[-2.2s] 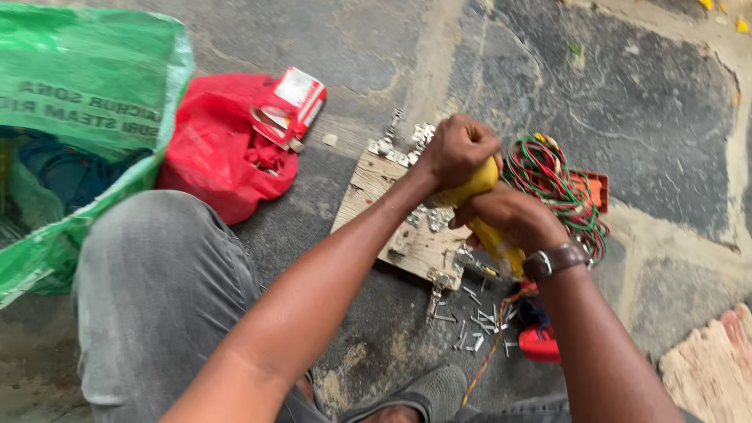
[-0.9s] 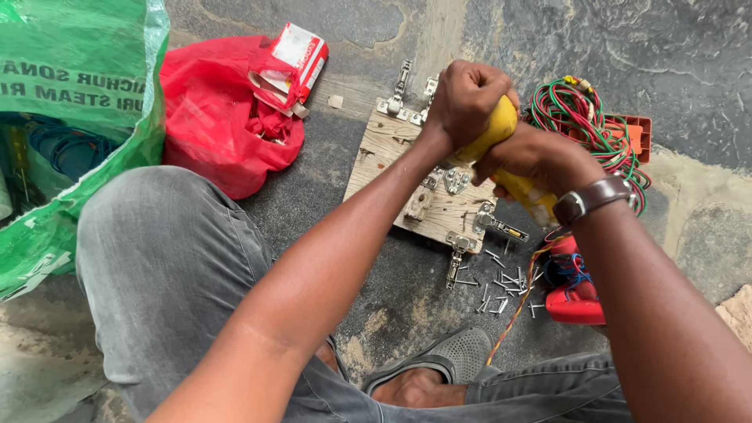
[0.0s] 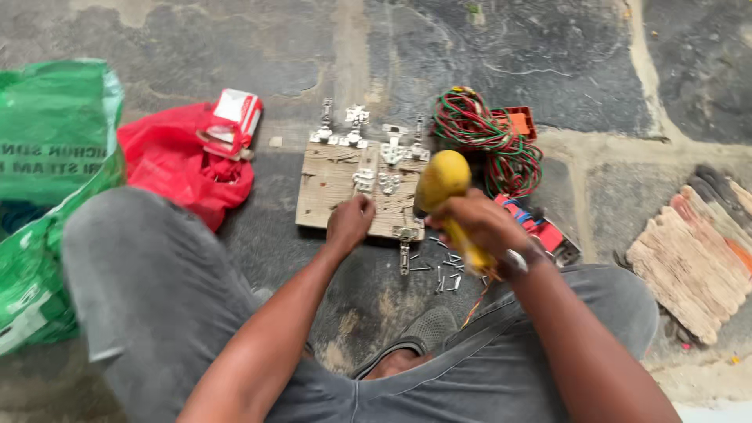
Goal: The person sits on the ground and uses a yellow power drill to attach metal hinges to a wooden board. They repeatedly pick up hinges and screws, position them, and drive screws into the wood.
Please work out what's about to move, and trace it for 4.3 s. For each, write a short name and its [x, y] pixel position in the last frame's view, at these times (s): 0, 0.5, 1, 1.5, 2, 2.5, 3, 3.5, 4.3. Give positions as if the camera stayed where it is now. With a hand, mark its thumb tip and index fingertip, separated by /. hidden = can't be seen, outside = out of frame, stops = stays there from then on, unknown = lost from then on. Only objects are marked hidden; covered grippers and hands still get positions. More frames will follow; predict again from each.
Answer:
yellow power drill: [450, 200] [528, 202] [530, 201] [528, 199] [492, 191] [434, 195] [377, 252] [394, 226] [417, 199]
small silver screw: hidden hidden hidden [441, 252] [367, 168] [321, 156] [324, 155] [343, 176] [374, 199]
left hand: [375, 207]/[372, 208] [421, 278]/[426, 274] [442, 281]/[444, 280] [443, 258]/[446, 253] [365, 177]/[371, 173] [309, 146]/[318, 152] [311, 149]/[322, 146] [338, 176]/[350, 170] [371, 200]/[378, 196]
right hand: [435, 226]/[431, 214] [496, 214]/[504, 210] [498, 212]/[506, 204] [497, 214]/[500, 208] [462, 218]/[460, 194] [421, 240]/[407, 205] [385, 272]/[377, 219] [394, 264]/[391, 235] [409, 229]/[404, 218]

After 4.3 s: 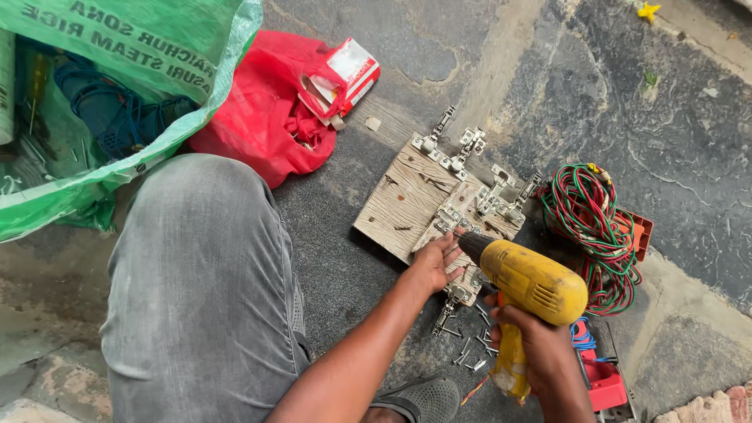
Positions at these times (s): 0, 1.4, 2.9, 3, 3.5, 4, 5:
yellow power drill: [526, 288] [507, 253] [494, 254] [498, 254] [528, 246] [526, 236] [537, 257]
left hand: [451, 234]/[458, 234] [451, 231]/[455, 225] [453, 224]/[465, 226] [449, 224]/[462, 231] [577, 210]/[563, 214] [563, 188]/[550, 209] [577, 209]/[565, 230]
right hand: [501, 313]/[498, 294] [484, 284]/[488, 263] [478, 284]/[481, 272] [481, 283]/[483, 269] [502, 277]/[503, 263] [507, 266]/[502, 259] [509, 281]/[515, 271]

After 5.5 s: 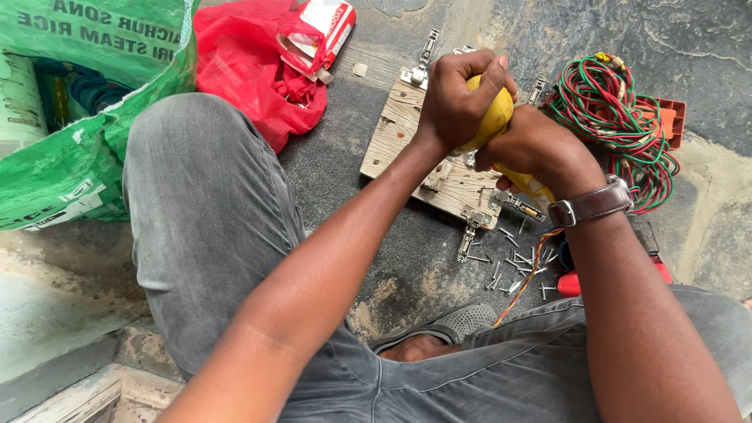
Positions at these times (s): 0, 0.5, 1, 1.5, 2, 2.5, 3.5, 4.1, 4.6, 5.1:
yellow power drill: [493, 127] [473, 127] [464, 132] [464, 136] [471, 129] [510, 130] [512, 163] [511, 155] [511, 159] [513, 162]
red fabric bag: [256, 71] [256, 71] [256, 71] [256, 71] [256, 71] [256, 71] [287, 67] [278, 69] [286, 64] [280, 76]
left hand: [502, 60]/[508, 90] [468, 85]/[486, 104] [458, 94]/[478, 110] [457, 102]/[478, 117] [459, 94]/[458, 111] [520, 77]/[519, 82] [319, 65]/[331, 50] [263, 57]/[257, 40] [283, 61]/[271, 55] [254, 69]/[252, 36]
right hand: [479, 164]/[490, 157] [476, 166]/[491, 166] [477, 169]/[484, 163] [478, 168]/[487, 166] [479, 166]/[484, 159] [498, 163]/[504, 158] [497, 193]/[500, 175] [499, 185]/[506, 178] [502, 191]/[512, 190] [506, 193]/[512, 188]

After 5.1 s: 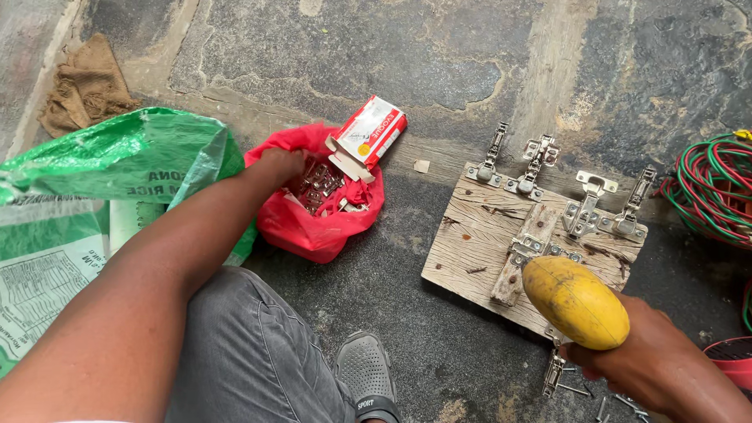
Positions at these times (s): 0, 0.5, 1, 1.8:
yellow power drill: [576, 305] [573, 298] [588, 285] [580, 273]
red fabric bag: [317, 197] [311, 196] [299, 199] [299, 199]
silver metal cabinet hinge: hidden hidden [316, 155] [475, 252]
left hand: [297, 193]/[296, 163] [304, 191]/[294, 173] [319, 137]/[320, 156] [456, 234]/[500, 236]
right hand: [567, 357]/[580, 343] [562, 348]/[572, 335] [562, 325]/[568, 304] [553, 325]/[553, 295]

